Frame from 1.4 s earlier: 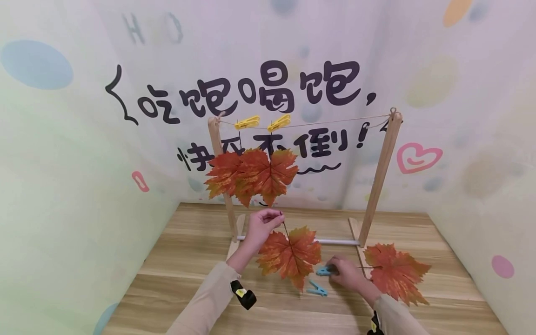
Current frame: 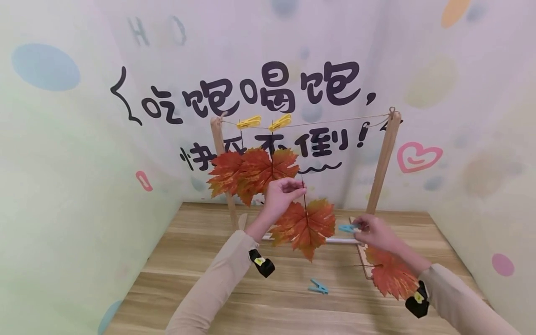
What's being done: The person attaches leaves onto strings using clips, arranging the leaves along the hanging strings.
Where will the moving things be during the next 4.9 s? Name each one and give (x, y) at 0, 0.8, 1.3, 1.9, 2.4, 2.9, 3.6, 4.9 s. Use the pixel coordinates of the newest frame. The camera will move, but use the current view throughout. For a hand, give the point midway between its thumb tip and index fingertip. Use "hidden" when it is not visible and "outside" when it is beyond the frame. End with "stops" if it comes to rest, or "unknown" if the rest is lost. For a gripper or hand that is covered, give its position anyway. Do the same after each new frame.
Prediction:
red-orange maple leaf: (306, 226) (309, 198) (310, 190) (310, 182) stops
blue clothespin: (348, 228) (351, 189) (346, 175) (341, 156) (331, 133) (328, 118) (321, 117) (320, 120)
left hand: (304, 187) (307, 160) (309, 146) (311, 139) stops
right hand: (351, 230) (356, 191) (351, 176) (345, 156) (334, 133) (333, 116) (327, 114) (327, 111)

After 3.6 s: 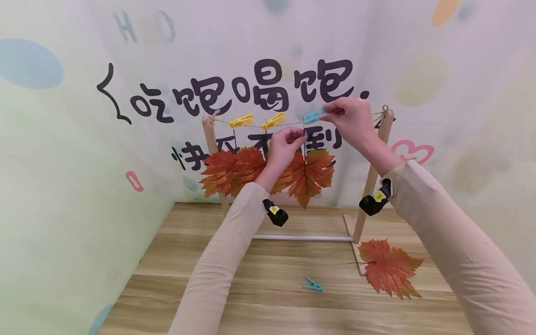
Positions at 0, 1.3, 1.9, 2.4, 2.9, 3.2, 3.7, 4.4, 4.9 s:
left hand: (305, 134) (307, 137) (295, 140) (292, 148) (298, 163) (307, 176) (322, 200) (338, 228) (346, 244)
right hand: (321, 112) (321, 109) (337, 128) (347, 162) (355, 185) (362, 196) (367, 214) (375, 236) (379, 251)

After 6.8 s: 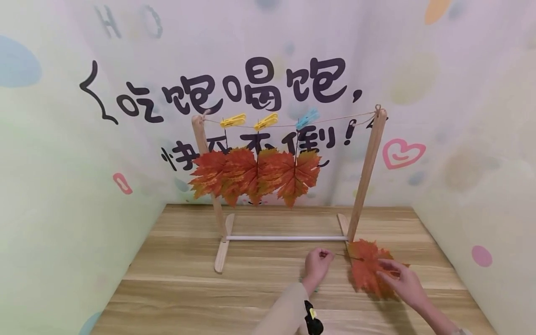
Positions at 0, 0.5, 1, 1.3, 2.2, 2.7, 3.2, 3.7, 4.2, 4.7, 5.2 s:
red-orange maple leaf: (374, 268) (356, 270) (337, 265) (312, 252) (271, 236) (268, 243) (268, 248) (275, 249) (284, 241) (297, 229) (316, 222)
blue clothespin: (308, 287) (308, 287) (308, 287) (308, 287) (308, 287) (305, 284) (303, 285) (311, 287) (326, 263) (343, 234) (361, 203)
left hand: (332, 255) (321, 239) (317, 230) (302, 221) (264, 209) (261, 213) (262, 216) (272, 215) (279, 208) (298, 193) (317, 179)
right hand: (375, 265) (376, 259) (370, 247) (361, 247) (304, 269) (298, 283) (295, 285) (303, 287) (318, 263) (336, 234) (352, 203)

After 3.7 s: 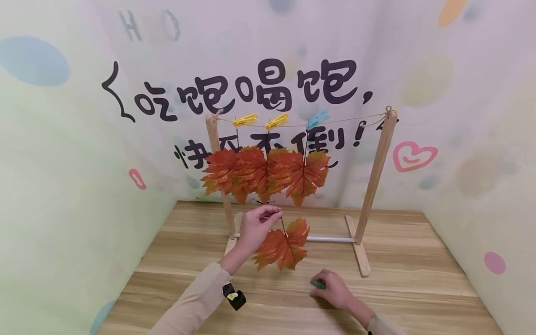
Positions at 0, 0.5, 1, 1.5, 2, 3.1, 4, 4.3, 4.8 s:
red-orange maple leaf: (284, 245) (292, 237) (306, 226) (324, 220) (332, 210) (348, 181) stops
blue clothespin: (318, 284) (333, 260) (350, 231) (368, 200) (373, 167) (372, 118) (367, 109) (365, 110) (360, 110)
left hand: (281, 213) (288, 206) (306, 192) (326, 178) (337, 164) (351, 132) stops
right hand: (309, 286) (325, 263) (344, 234) (360, 203) (367, 165) (374, 116) (373, 102) (369, 102) (365, 102)

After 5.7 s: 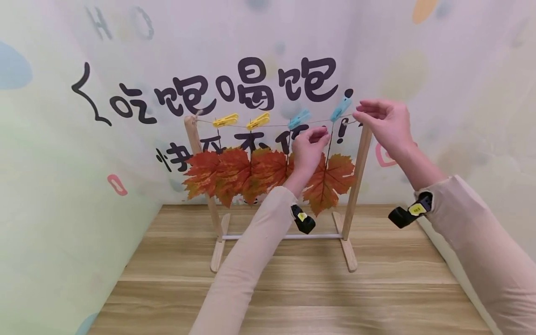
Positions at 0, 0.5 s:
left hand: (327, 132) (305, 153)
right hand: (354, 109) (360, 145)

